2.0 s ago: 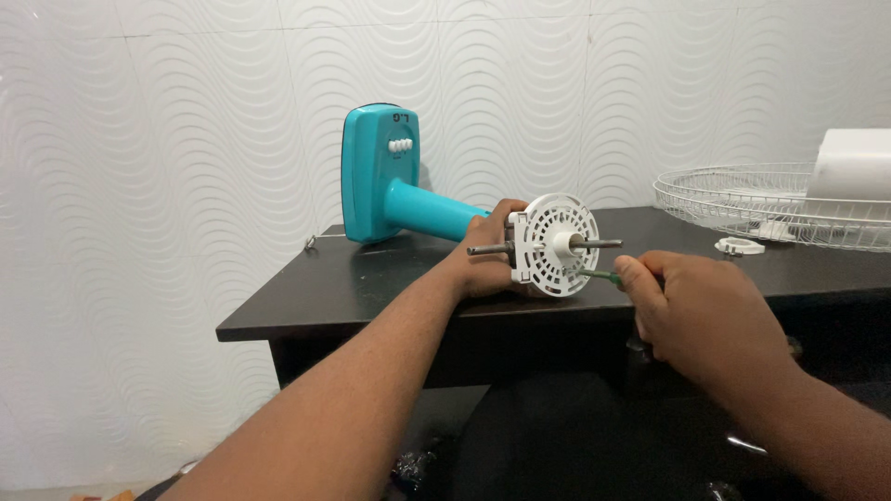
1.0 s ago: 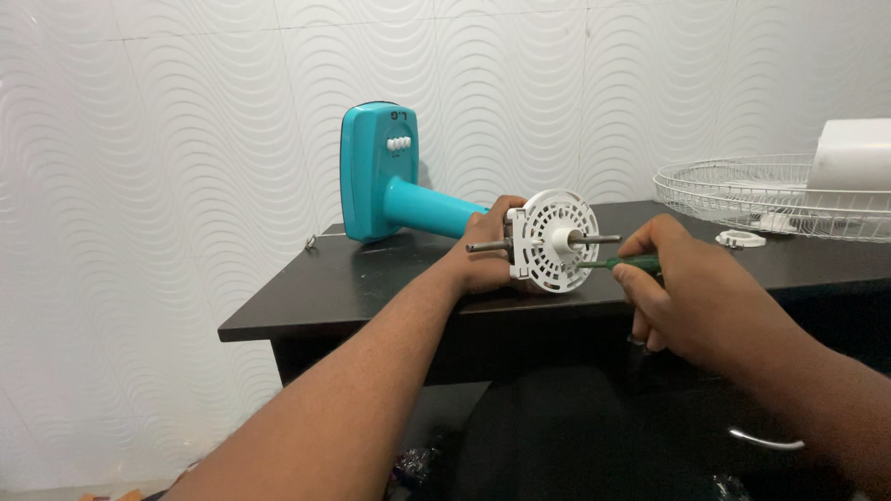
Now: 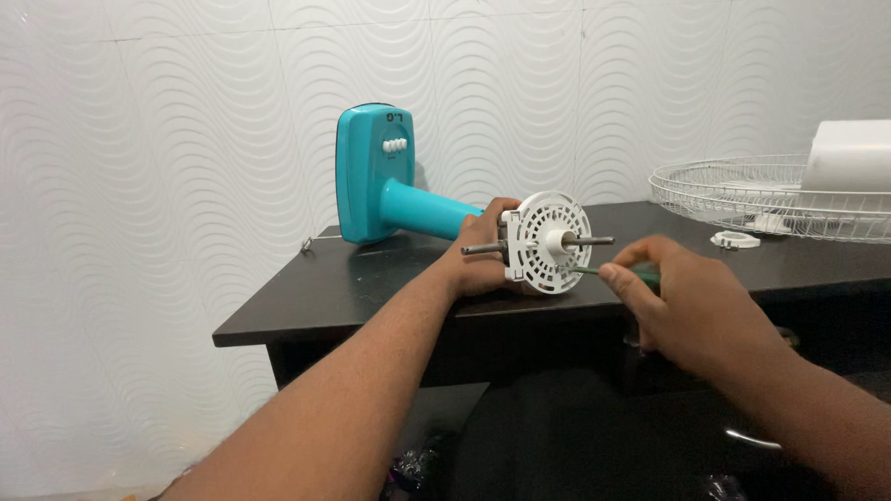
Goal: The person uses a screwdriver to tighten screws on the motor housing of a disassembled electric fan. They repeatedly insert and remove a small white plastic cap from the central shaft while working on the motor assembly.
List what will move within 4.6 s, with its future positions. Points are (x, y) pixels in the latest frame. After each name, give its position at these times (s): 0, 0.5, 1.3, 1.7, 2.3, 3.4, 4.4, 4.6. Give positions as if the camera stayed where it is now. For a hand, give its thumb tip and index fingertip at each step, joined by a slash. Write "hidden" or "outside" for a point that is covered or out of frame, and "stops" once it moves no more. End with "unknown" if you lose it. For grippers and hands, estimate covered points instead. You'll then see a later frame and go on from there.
fan motor head with white vented cover: (547, 244) (550, 244) (549, 244) (549, 242) (533, 227) (507, 201) (512, 206) (514, 207)
green screwdriver: (633, 277) (622, 276) (612, 270) (623, 280) (652, 253) (615, 262) stops
left hand: (537, 295)/(521, 209) (540, 292)/(524, 209) (540, 294)/(523, 209) (536, 293)/(522, 208) (537, 281)/(518, 202) (529, 244)/(516, 226) (522, 255)/(524, 240) (522, 258)/(527, 241)
right hand: (615, 280)/(636, 284) (617, 279)/(637, 304) (613, 262)/(620, 294) (600, 286)/(621, 290) (662, 254)/(667, 260) (731, 255)/(751, 244) (742, 222)/(759, 225) (676, 240)/(685, 243)

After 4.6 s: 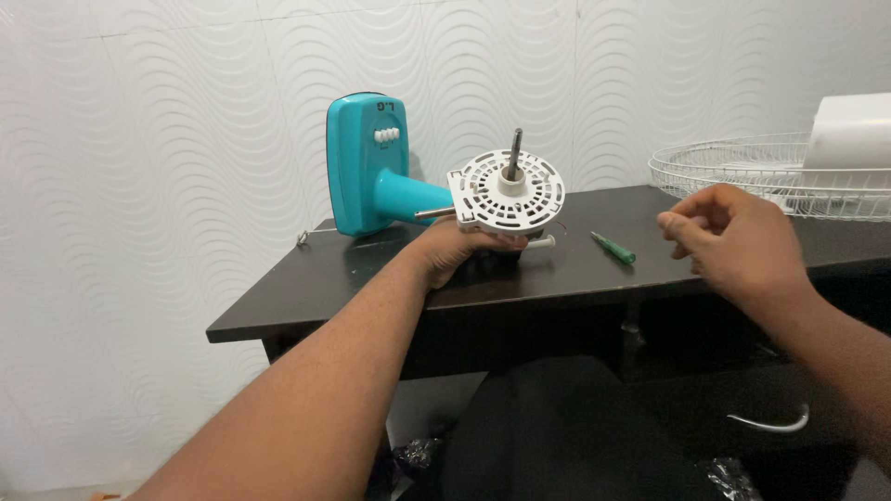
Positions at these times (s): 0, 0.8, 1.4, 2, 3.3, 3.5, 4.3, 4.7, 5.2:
green screwdriver: (614, 249) (614, 249) (614, 249) (614, 249) (614, 249) (614, 249) (614, 249) (603, 244) (614, 120)
small metal screw: hidden (561, 156) (554, 155) (543, 172) (532, 182) (532, 184) hidden hidden hidden
right hand: (674, 226)/(684, 228) (569, 168)/(570, 158) (562, 162)/(564, 158) (549, 177)/(554, 169) (537, 185)/(543, 181) (534, 190)/(544, 184) (544, 174)/(560, 175) (614, 256)/(641, 251) (621, 110)/(626, 109)

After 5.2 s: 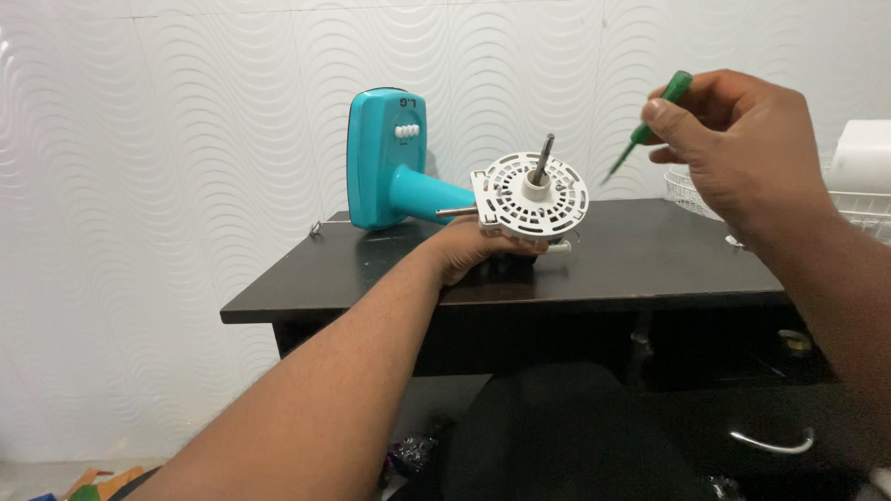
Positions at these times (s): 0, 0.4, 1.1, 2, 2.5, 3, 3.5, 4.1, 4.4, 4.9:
green screwdriver: (647, 125) (588, 123) (583, 128) (576, 125) (577, 126) (571, 127) (566, 124) (563, 127) (569, 122) (581, 121)
right hand: (653, 116)/(657, 115) (604, 108)/(602, 91) (595, 114)/(591, 94) (579, 114)/(582, 76) (579, 111)/(566, 64) (567, 106)/(560, 71) (565, 111)/(555, 71) (570, 124)/(560, 77) (561, 110)/(568, 68) (582, 102)/(585, 70)

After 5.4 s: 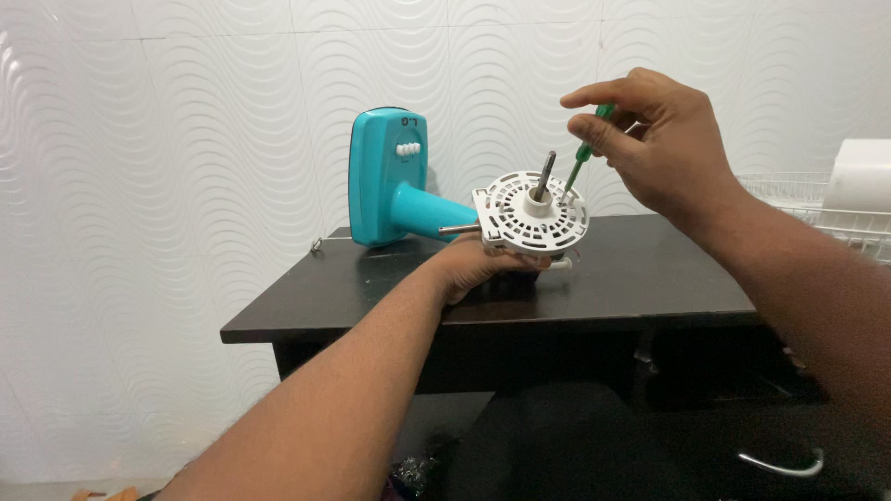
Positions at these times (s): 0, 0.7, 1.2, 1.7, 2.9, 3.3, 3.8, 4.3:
right hand: (574, 126)/(568, 104) (589, 130)/(571, 92) (581, 130)/(570, 88) (567, 136)/(578, 111) (562, 119)/(550, 102) (568, 125)/(571, 102) (580, 126)/(562, 81) (553, 135)/(570, 117)

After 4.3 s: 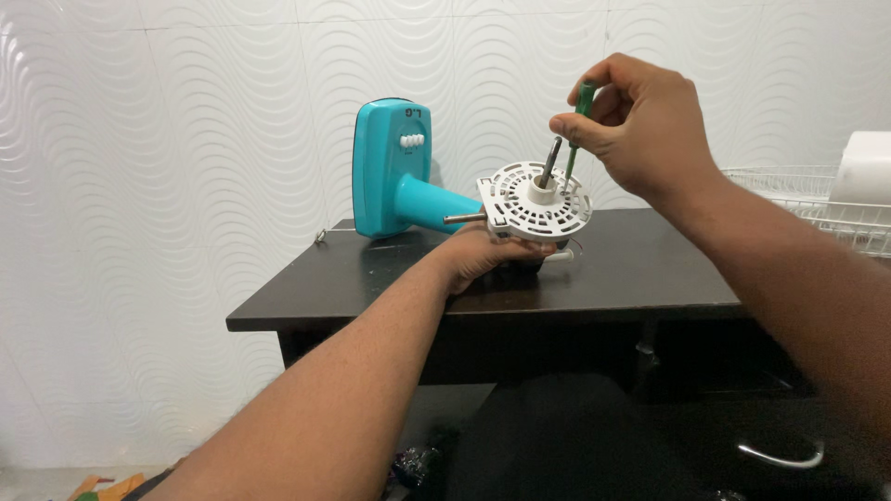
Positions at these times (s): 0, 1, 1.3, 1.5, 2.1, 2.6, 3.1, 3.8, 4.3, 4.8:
fan motor head with white vented cover: (536, 205) (535, 202) (535, 202) (536, 202) (537, 204) (577, 247) (569, 250) (548, 264) stops
green screwdriver: (576, 135) (578, 129) (583, 129) (579, 128) (592, 134) (663, 222) (669, 259) (637, 269) (623, 264) (617, 258)
left hand: (548, 256)/(547, 233) (547, 252)/(546, 234) (545, 252)/(544, 235) (547, 252)/(549, 234) (549, 258)/(544, 235) (564, 292)/(554, 210) (516, 288)/(556, 213) (616, 222)/(590, 231) (612, 222)/(592, 224) (607, 219)/(592, 225)
right hand: (560, 123)/(578, 104) (580, 111)/(568, 90) (586, 110)/(578, 88) (577, 112)/(570, 91) (575, 121)/(595, 122) (640, 240)/(656, 238) (653, 261)/(655, 258) (632, 267)/(625, 260) (629, 267)/(621, 268) (625, 262)/(620, 263)

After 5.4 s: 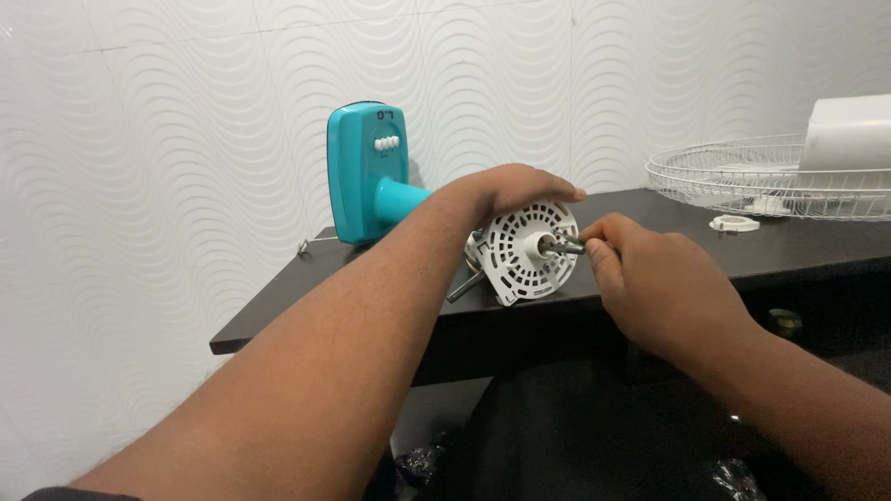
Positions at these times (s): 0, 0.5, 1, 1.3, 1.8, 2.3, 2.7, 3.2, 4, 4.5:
green screwdriver: (581, 242) (585, 240) (573, 240) (568, 237) (576, 242) (587, 240) (577, 235) (573, 233) (572, 232) (585, 279)
left hand: (577, 198)/(561, 212) (559, 198)/(564, 208) (551, 195)/(560, 206) (544, 190)/(560, 204) (544, 193)/(556, 206) (539, 210)/(548, 220) (549, 191)/(548, 220) (533, 195)/(546, 208) (531, 202)/(541, 215) (536, 214)/(537, 222)
right hand: (591, 243)/(597, 245) (604, 233)/(596, 247) (586, 259)/(585, 246) (576, 259)/(581, 261) (593, 234)/(587, 248) (587, 254)/(594, 241) (582, 249)/(582, 235) (581, 238)/(579, 250) (590, 222)/(580, 233) (603, 273)/(591, 286)

